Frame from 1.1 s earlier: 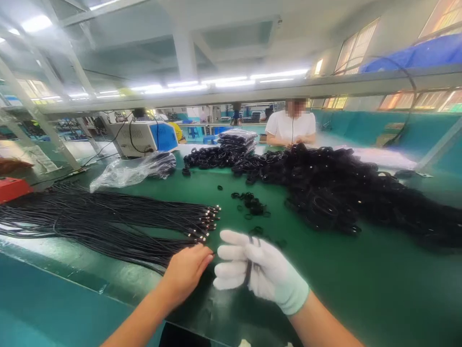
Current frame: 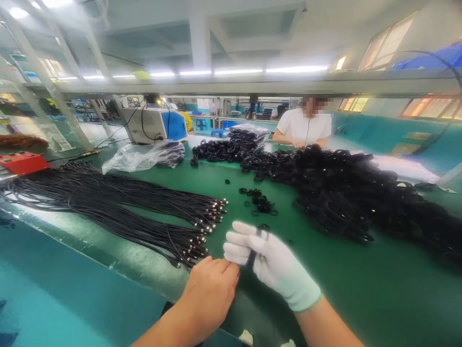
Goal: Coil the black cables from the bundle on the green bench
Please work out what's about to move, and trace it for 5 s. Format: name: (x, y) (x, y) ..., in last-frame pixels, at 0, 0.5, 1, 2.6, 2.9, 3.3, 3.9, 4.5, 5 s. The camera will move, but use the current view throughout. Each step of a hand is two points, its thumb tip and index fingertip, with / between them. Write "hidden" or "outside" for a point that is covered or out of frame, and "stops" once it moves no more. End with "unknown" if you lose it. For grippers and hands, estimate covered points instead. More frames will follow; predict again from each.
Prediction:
black cable: (253, 255) (234, 309) (250, 253) (237, 324) (241, 315) (242, 290) (241, 267) (223, 315) outside
left hand: (231, 275)/(233, 281) (228, 270)/(226, 268) (219, 267)/(222, 276) (229, 299)/(242, 300) (234, 280)/(234, 290) (238, 267)/(239, 274) (201, 319)/(210, 322) unknown
right hand: (252, 236)/(240, 227) (230, 291)/(208, 295) (250, 232)/(239, 222) outside (252, 271)/(199, 327) (233, 314)/(203, 329) (232, 248)/(215, 243) (224, 279)/(207, 271) (202, 345)/(179, 339)

